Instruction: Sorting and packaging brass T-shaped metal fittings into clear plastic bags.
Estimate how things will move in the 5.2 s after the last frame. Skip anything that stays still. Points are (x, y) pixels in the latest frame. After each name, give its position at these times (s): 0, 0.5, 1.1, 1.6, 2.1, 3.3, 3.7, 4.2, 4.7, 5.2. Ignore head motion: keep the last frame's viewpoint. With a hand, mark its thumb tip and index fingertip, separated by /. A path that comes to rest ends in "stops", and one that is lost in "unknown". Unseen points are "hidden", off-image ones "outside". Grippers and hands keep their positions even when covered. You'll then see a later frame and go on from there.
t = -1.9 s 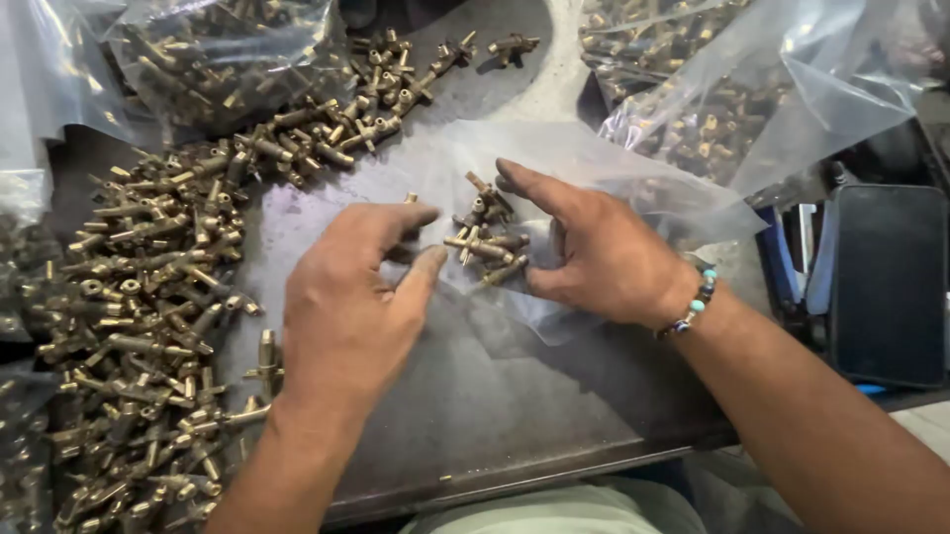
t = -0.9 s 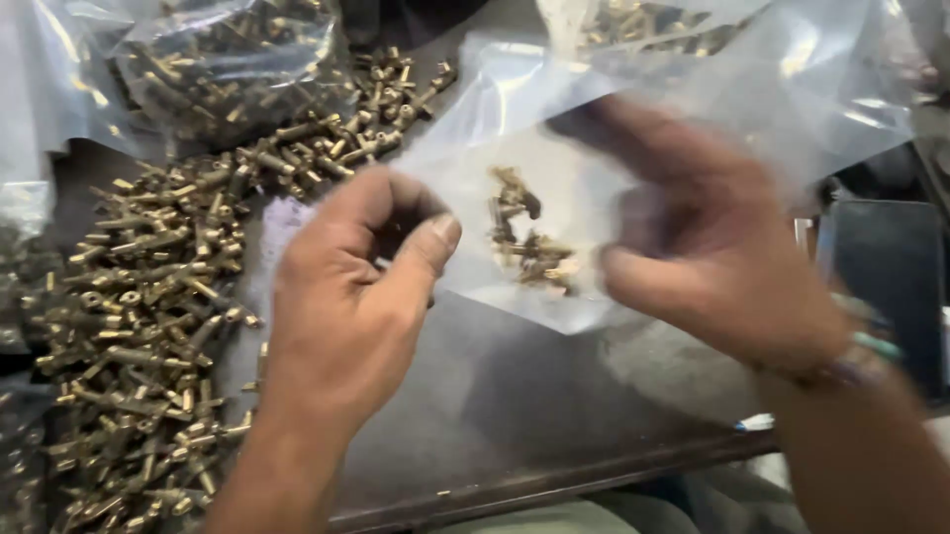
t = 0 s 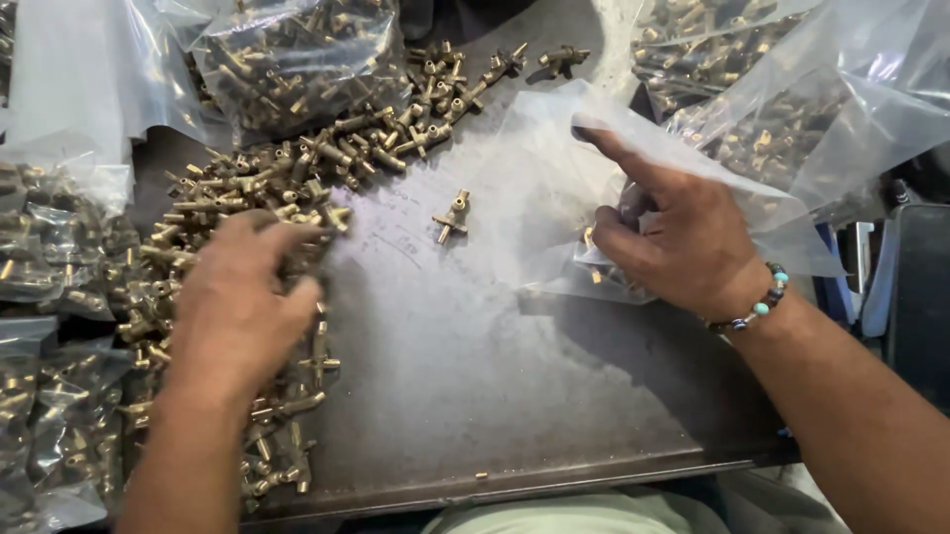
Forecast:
clear plastic bag: (586, 200) (585, 204) (589, 203) (596, 200) (599, 195) (619, 196) (689, 146) (698, 180) (652, 188) (639, 172)
handful of brass fittings: hidden (475, 319) (481, 317) (497, 309) (514, 348) (585, 200) (636, 174) (581, 233) (648, 209) hidden
left hand: (305, 283)/(300, 226) (387, 333)/(380, 259) (433, 312)/(435, 269) (525, 369)/(514, 228) (534, 354)/(516, 334) (543, 183)/(529, 187) (596, 76)/(580, 98) (589, 27)/(586, 22) (466, 85)/(468, 56) (387, 225)/(383, 169)
right hand: (606, 219)/(587, 127) (609, 218)/(590, 115) (611, 218)/(590, 122) (618, 214)/(599, 113) (621, 215)/(607, 117) (631, 230)/(639, 102) (761, 150)/outside (764, 162)/outside (728, 143)/(720, 19) (690, 145)/(698, 26)

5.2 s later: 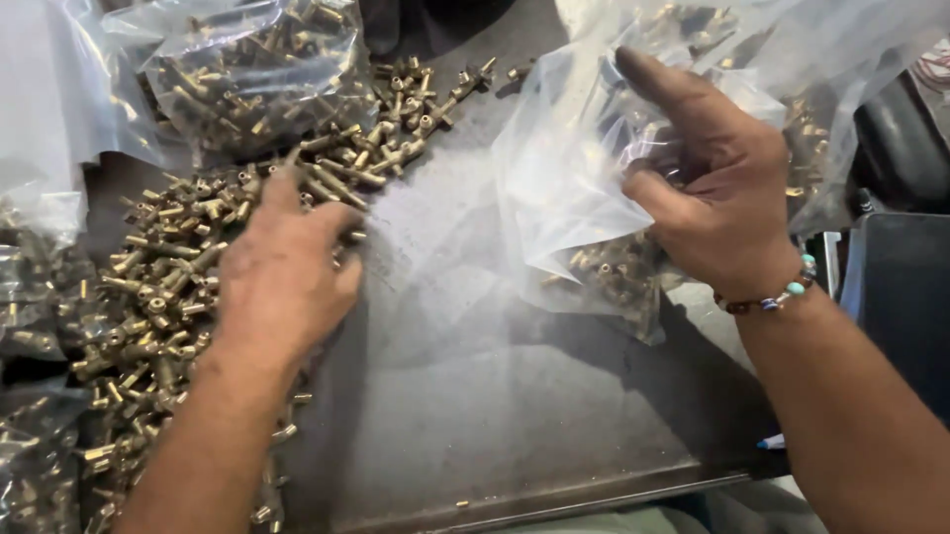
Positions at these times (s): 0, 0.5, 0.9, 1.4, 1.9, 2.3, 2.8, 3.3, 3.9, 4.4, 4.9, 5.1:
clear plastic bag: (594, 200) (601, 209) (600, 211) (591, 210) (586, 209) (588, 206) (544, 191) (620, 236) (598, 205) (584, 209) (575, 214) (579, 220)
handful of brass fittings: (330, 185) (412, 306) (428, 333) (441, 347) (449, 337) (460, 340) (472, 336) (522, 160) hidden hidden hidden hidden
handful of brass fittings: hidden hidden hidden hidden hidden hidden hidden hidden (410, 150) (419, 272) (421, 310) (425, 313)
left hand: (357, 259)/(351, 204) (354, 315)/(360, 248) (396, 330)/(422, 283) (412, 401)/(402, 357) (430, 351)/(416, 316) (504, 383)/(427, 261) (493, 361)/(486, 306) (561, 194)/(546, 118) (434, 167)/(412, 98) (421, 233)/(428, 199) (380, 330)/(371, 287) (395, 340)/(384, 288)
right hand: (639, 173)/(635, 67) (633, 171)/(637, 75) (628, 173)/(625, 73) (626, 172)/(625, 79) (630, 176)/(626, 84) (633, 177)/(629, 81) (621, 200)/(622, 80) (604, 229)/(616, 94) (651, 162)/(662, 52) (635, 167)/(633, 82) (623, 173)/(622, 87) (625, 174)/(620, 86)

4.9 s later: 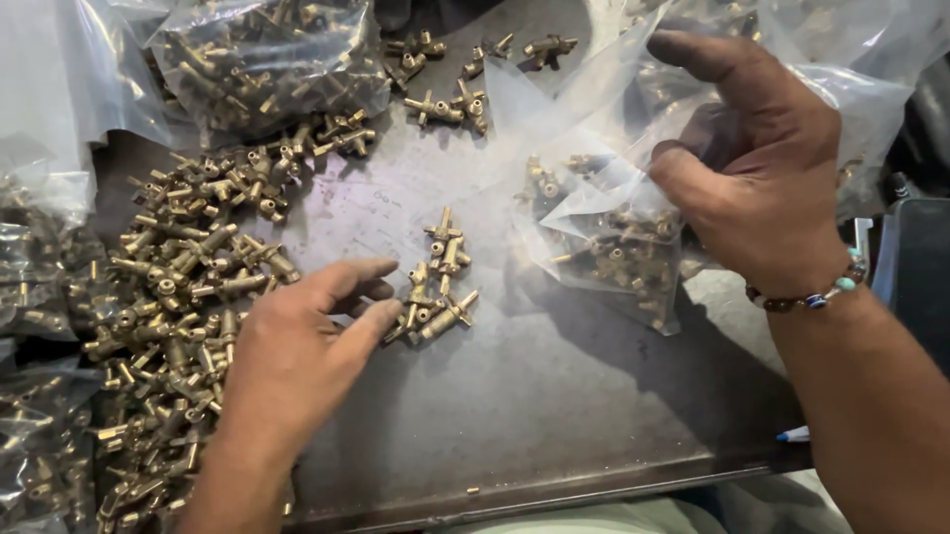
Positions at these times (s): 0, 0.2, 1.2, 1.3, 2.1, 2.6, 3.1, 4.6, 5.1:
clear plastic bag: (606, 193) (610, 199) (625, 188) (615, 189) (634, 234) (618, 211) (578, 182) (548, 204) (554, 204)
handful of brass fittings: (436, 289) (440, 293) (410, 237) (423, 189) (619, 123) (590, 156) hidden hidden hidden
left hand: (394, 309)/(386, 264) (409, 320)/(398, 266) (452, 235)/(442, 220) (477, 187)/(460, 161) (652, 99)/(627, 61) (501, 155)/(519, 138) (382, 81)/(412, 91) (339, 384)/(331, 329) (422, 393)/(360, 299)
right hand: (660, 150)/(667, 54) (663, 151)/(665, 53) (658, 172)/(672, 31) (656, 177)/(674, 29) (661, 193)/(672, 54) (670, 181)/(641, 106) (668, 153)/(604, 136) (601, 181)/(599, 112) (601, 179)/(599, 113)

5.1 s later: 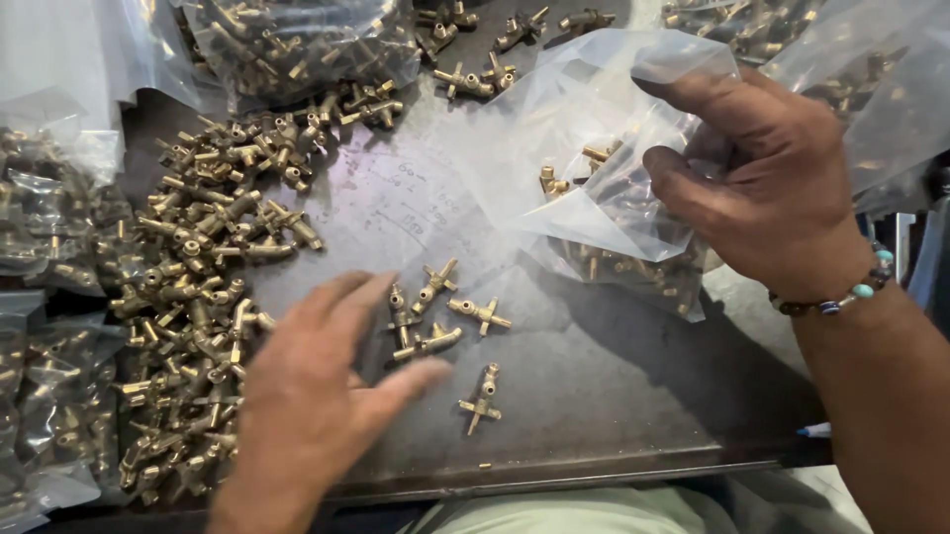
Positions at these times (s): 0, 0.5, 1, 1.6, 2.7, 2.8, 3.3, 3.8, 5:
clear plastic bag: (594, 181) (598, 176) (592, 173) (635, 183) (612, 185) (615, 182) (605, 192) (607, 190) (629, 172)
handful of brass fittings: (442, 326) (487, 324) (496, 331) (646, 147) hidden hidden hidden hidden hidden
handful of brass fittings: hidden hidden hidden hidden (378, 276) (439, 286) (474, 303) (474, 303) (534, 302)
left hand: (445, 372)/(385, 273) (521, 388)/(495, 305) (514, 345)/(499, 322) (635, 136)/(635, 101) (363, 311)/(375, 219) (359, 293)/(359, 202) (353, 337)/(340, 284) (292, 367)/(312, 327) (537, 322)/(513, 290)
right hand: (647, 155)/(651, 83) (652, 156)/(650, 75) (650, 156)/(643, 69) (665, 190)/(674, 49) (659, 184)/(666, 51) (663, 187)/(675, 49) (648, 188)/(656, 57) (641, 188)/(642, 59) (666, 178)/(668, 61)

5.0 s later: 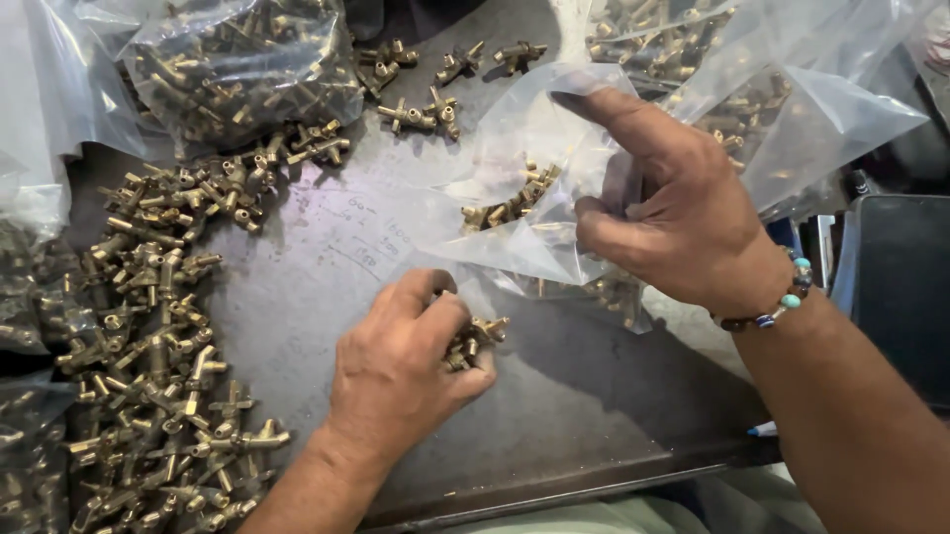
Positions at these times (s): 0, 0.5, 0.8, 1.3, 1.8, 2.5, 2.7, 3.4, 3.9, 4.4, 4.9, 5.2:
clear plastic bag: (549, 208) (597, 278) (605, 271) (563, 207) (565, 206) (513, 228) (518, 233) (527, 234) (524, 235) (524, 229) (521, 233) (517, 224)
handful of brass fittings: (469, 338) (534, 167) (624, 155) hidden hidden hidden hidden hidden hidden hidden hidden hidden
brass T-shaped fitting: hidden (579, 370) (640, 431) hidden hidden hidden hidden hidden hidden hidden hidden hidden
handful of brass fittings: hidden hidden hidden hidden hidden (202, 479) (197, 487) (409, 363) (409, 363) (407, 365) (466, 360) (469, 356)
brass T-shaped fitting: hidden hidden hidden hidden hidden hidden hidden (334, 382) (278, 372) (216, 352) stops
left hand: (483, 353)/(456, 325) (621, 142)/(584, 192) (638, 135)/(641, 106) (628, 457)/(622, 422) (483, 187)/(461, 148) (209, 287)/(175, 261) (229, 457)/(174, 369) (311, 436)/(295, 381) (289, 393)/(261, 367) (392, 453)/(380, 402) (489, 388)/(487, 307) (474, 390)/(467, 343)
right hand: (583, 211)/(571, 106) (581, 226)/(579, 131) (583, 219)/(585, 119) (599, 223)/(591, 83) (601, 230)/(592, 76) (570, 205)/(541, 182) (564, 204)/(532, 175) (564, 207)/(538, 172) (563, 203)/(534, 172) (567, 204)/(538, 174) (574, 206)/(541, 166) (575, 199)/(548, 162)

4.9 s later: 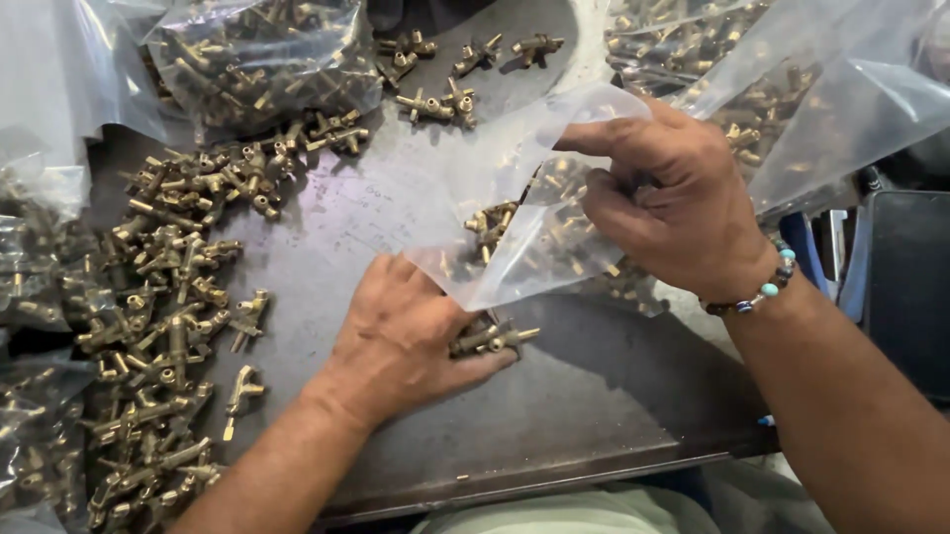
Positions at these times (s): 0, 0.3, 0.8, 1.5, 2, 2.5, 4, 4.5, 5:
clear plastic bag: (542, 208) (538, 198) (547, 194) (581, 146) (549, 207) (548, 210) (556, 202) (545, 202) (547, 193)
handful of brass fittings: (482, 335) (485, 333) (420, 347) (558, 149) hidden hidden hidden hidden hidden
handful of brass fittings: hidden hidden hidden hidden (206, 256) (365, 324) (373, 300) (423, 278) (375, 265)
left hand: (504, 363)/(505, 282) (489, 366)/(483, 319) (473, 376)/(456, 332) (380, 113)/(410, 83) (229, 280)/(208, 235) (274, 330)/(264, 284) (364, 249)/(374, 264) (458, 272)/(441, 236) (441, 278)/(410, 229)
right hand: (595, 182)/(564, 140) (597, 175)/(571, 136) (600, 186)/(565, 115) (701, 114)/(723, 4) (591, 177)/(568, 147) (598, 169)/(576, 135) (598, 175)/(577, 133) (600, 172)/(575, 131) (598, 191)/(570, 111)

